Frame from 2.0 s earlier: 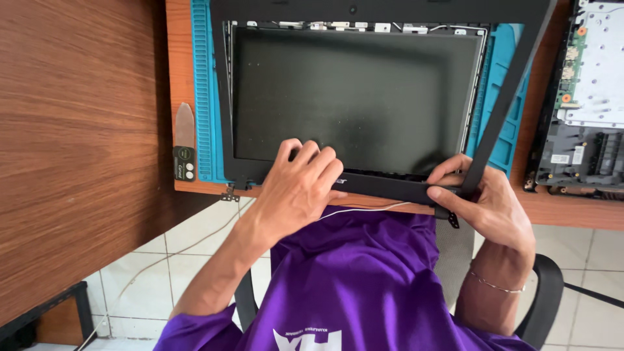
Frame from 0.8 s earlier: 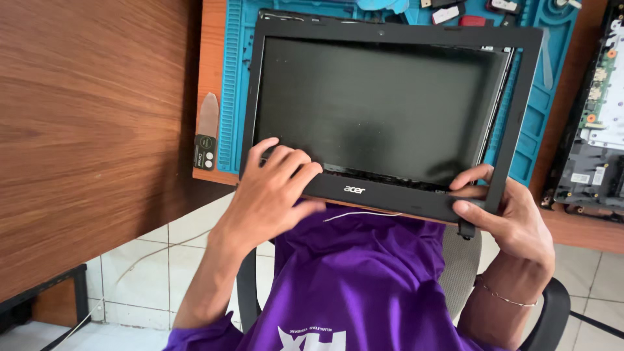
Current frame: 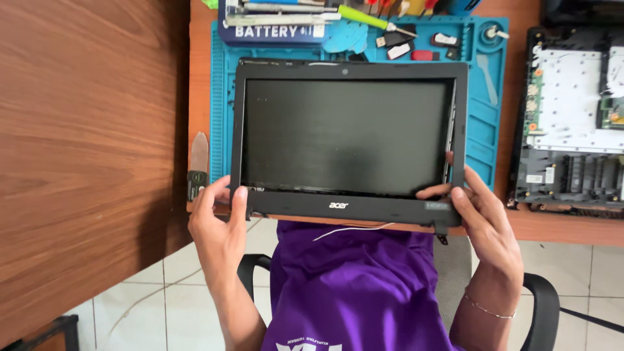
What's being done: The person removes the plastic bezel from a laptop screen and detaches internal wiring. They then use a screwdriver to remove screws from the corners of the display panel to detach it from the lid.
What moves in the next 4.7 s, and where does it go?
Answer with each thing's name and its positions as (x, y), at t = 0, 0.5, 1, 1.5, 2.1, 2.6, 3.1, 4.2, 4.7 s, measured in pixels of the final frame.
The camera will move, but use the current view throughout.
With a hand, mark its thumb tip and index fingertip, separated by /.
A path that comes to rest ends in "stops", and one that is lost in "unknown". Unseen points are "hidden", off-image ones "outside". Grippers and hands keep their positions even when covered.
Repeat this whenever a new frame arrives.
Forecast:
black Acer screen bezel: (348, 139) (349, 132) (366, 126) (445, 123) (592, 125) (620, 131) (614, 123) (598, 116) (598, 116)
left hand: (244, 189)/(229, 180) (235, 176)/(230, 176) (249, 175)/(243, 170) (327, 166)/(320, 166) (471, 151)/(458, 150) (547, 148)/(527, 146) (549, 140)/(530, 139) (253, 131)/(237, 119) (245, 128)/(237, 117)
right hand: (456, 187)/(447, 155) (460, 183)/(463, 166) (492, 186)/(505, 154) (579, 196)/(603, 172) outside outside outside (432, 139)/(448, 106) (442, 147)/(460, 110)

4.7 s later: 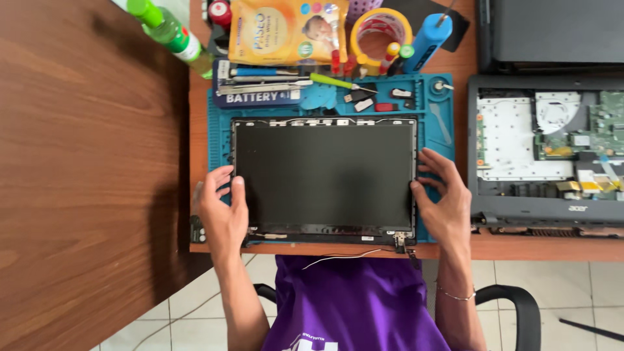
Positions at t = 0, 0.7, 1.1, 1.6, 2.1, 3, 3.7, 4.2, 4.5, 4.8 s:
laptop lid with display panel: (325, 177) (330, 172) (329, 171) (328, 170) (330, 168) (322, 165) (329, 168) stops
left hand: (237, 177)/(230, 168) (233, 178)/(232, 169) (234, 177)/(232, 168) (231, 178)/(233, 167) (249, 222)/(242, 213) (256, 237)/(243, 219) (248, 205)/(236, 189) (231, 194)/(231, 191) stops
right hand: (414, 183)/(425, 150) (415, 183)/(429, 152) (411, 179)/(421, 150) (411, 179)/(420, 152) (369, 217)/(368, 192) (371, 225)/(370, 199) (400, 201)/(408, 168) (417, 200)/(419, 173) (429, 209)/(427, 173) (426, 210)/(419, 177)

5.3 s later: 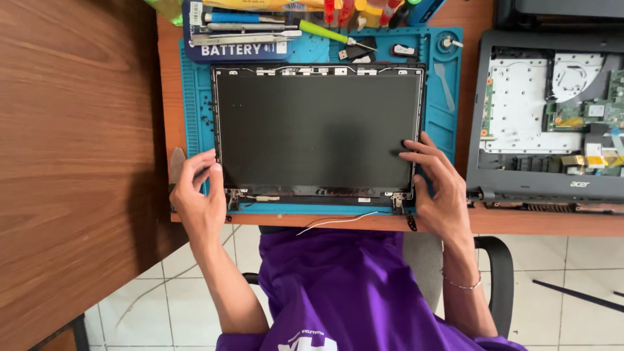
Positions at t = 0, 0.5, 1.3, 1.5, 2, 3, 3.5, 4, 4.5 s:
laptop lid with display panel: (317, 134) (309, 134) (311, 126) stops
thin white antenna wire: (337, 220) (368, 213) (306, 218) (307, 219) (311, 223) (311, 213) (323, 202) (306, 199) (382, 203)
left hand: (215, 164)/(212, 154) (363, 211)/(357, 200) (378, 204)/(376, 204) (381, 207)/(378, 206) (386, 203)/(382, 203) (394, 195)/(390, 193) (400, 190)/(399, 191) (385, 194)/(383, 192) (378, 210)/(376, 209)
right hand: (420, 179)/(403, 156) (412, 184)/(406, 163) (411, 188)/(408, 169) stops

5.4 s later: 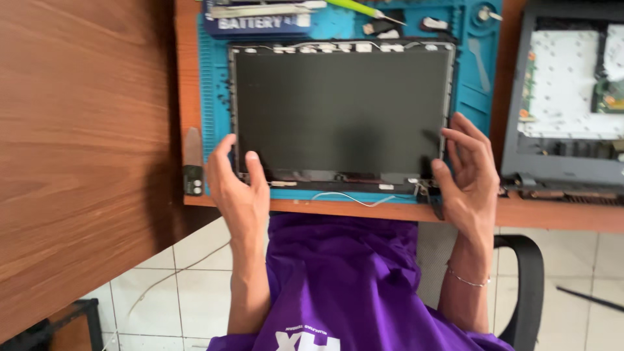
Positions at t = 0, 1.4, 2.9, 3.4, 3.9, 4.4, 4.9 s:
lime-green screwdriver: (361, 8) (361, 8) (361, 8) (368, 18) (350, 27) (232, 72) (210, 111)
left hand: (253, 153)/(232, 135) (199, 169)/(187, 159) (341, 9)/outside (339, 10)/outside (346, 23)/(344, 8) (223, 83)/(237, 88) (199, 125)/(225, 129)
right hand: (434, 162)/(444, 130) (432, 145)/(440, 121) (423, 113)/(428, 82) (421, 113)/(426, 84) (420, 115)/(425, 86) (415, 120)/(422, 87) (436, 116)/(438, 84)

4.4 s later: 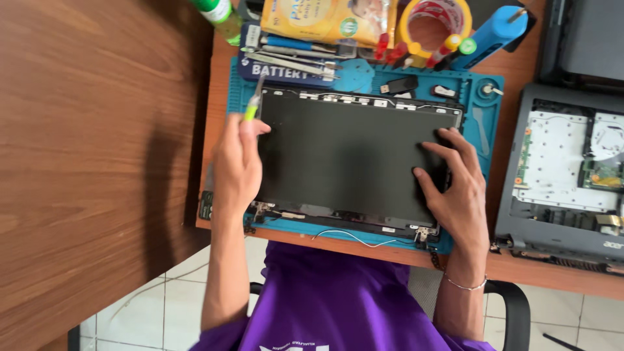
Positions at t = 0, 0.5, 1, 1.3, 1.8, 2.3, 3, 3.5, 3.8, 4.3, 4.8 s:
lime-green screwdriver: (253, 107) (227, 139) (234, 146) (244, 188) (245, 221) (251, 217) hidden hidden hidden hidden hidden
left hand: (248, 121)/(259, 126) (218, 155)/(240, 159) (219, 163)/(238, 162) (227, 201)/(230, 198) (223, 233)/(219, 233) (224, 233)/(225, 231) (234, 232)/(236, 227) (248, 227)/(247, 225) (256, 227)/(254, 217) (246, 220)/(245, 212) (245, 225)/(245, 220)
right hand: (418, 172)/(427, 145) (437, 171)/(441, 144) (411, 169)/(421, 138) (360, 204)/(359, 171) (287, 238)/(271, 213) (279, 238)/(266, 215) (279, 233)/(266, 214) (292, 225)/(273, 211) (287, 228)/(270, 210) (291, 226)/(272, 211) (280, 229)/(260, 209)

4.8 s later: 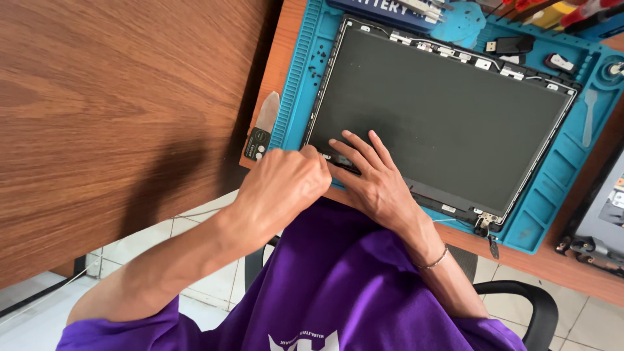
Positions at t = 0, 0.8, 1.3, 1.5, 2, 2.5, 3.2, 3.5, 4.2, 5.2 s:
lime-green screwdriver: hidden hidden hidden hidden hidden (300, 159) (295, 152) (296, 152) (284, 101) (283, 132)
left hand: (296, 170)/(298, 165) (293, 169)/(295, 159) (294, 167)/(294, 163) (294, 167)/(292, 163) (298, 164)/(297, 159) (284, 164)/(279, 163) (290, 160)/(285, 149) (296, 159)/(289, 152) (277, 115)/(280, 90) (281, 122)/(294, 69)
right hand: (332, 184)/(318, 157) (337, 188)/(319, 159) (341, 183)/(327, 162) (341, 183)/(327, 162) (342, 185)/(327, 163) (344, 181)/(326, 163) (335, 153)/(335, 145) (334, 152)/(336, 141) (341, 155)/(343, 134) (346, 157)/(345, 141)

